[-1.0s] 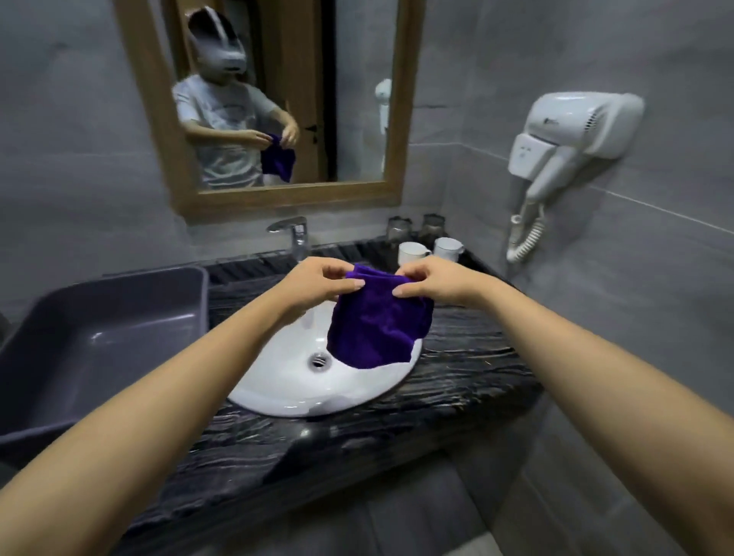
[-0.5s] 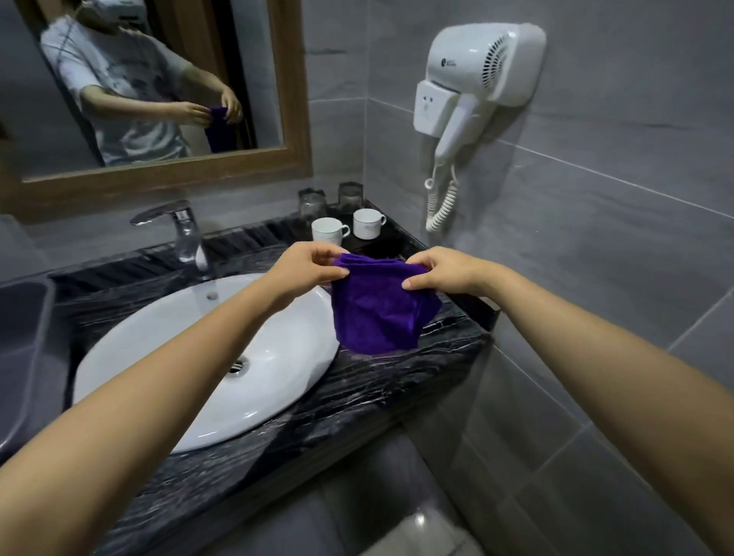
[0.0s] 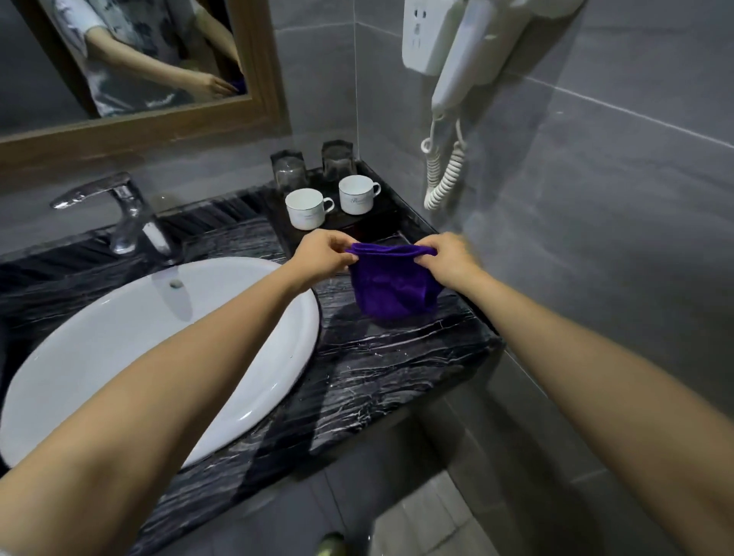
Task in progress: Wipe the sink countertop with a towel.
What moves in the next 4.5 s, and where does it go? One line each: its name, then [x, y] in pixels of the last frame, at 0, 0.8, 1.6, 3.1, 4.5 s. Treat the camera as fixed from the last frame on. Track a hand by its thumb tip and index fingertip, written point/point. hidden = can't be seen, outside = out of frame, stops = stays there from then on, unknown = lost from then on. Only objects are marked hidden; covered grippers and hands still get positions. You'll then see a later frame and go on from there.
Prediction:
purple towel: [393, 279] [380, 302] [357, 289] [384, 360] [368, 375]
left hand: [353, 260]/[363, 253] [332, 303]/[315, 277] [327, 297]/[304, 276] [312, 379]/[297, 343] [236, 425]/[220, 389]
right hand: [416, 256]/[407, 253] [356, 305]/[366, 279] [334, 301]/[325, 280] [351, 359]/[358, 328] [337, 385]/[334, 357]

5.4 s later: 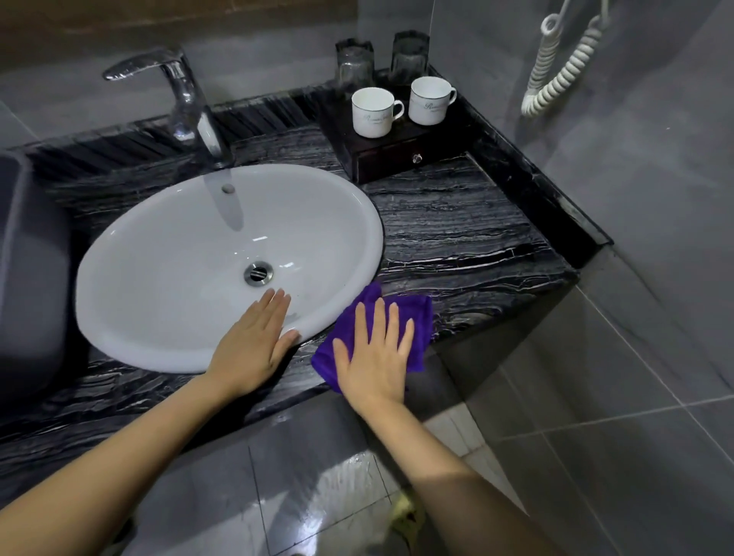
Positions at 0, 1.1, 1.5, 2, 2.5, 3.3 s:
purple towel: [374, 337] [190, 423] [83, 467] [64, 486] outside outside
left hand: [296, 332]/[283, 293] [149, 416]/[161, 360] [76, 465]/[88, 418] [63, 498]/[57, 468] outside outside
right hand: [339, 343]/[365, 319] [152, 467]/[185, 429] [112, 465]/[121, 405] [110, 451]/[100, 424] outside/[16, 425] outside

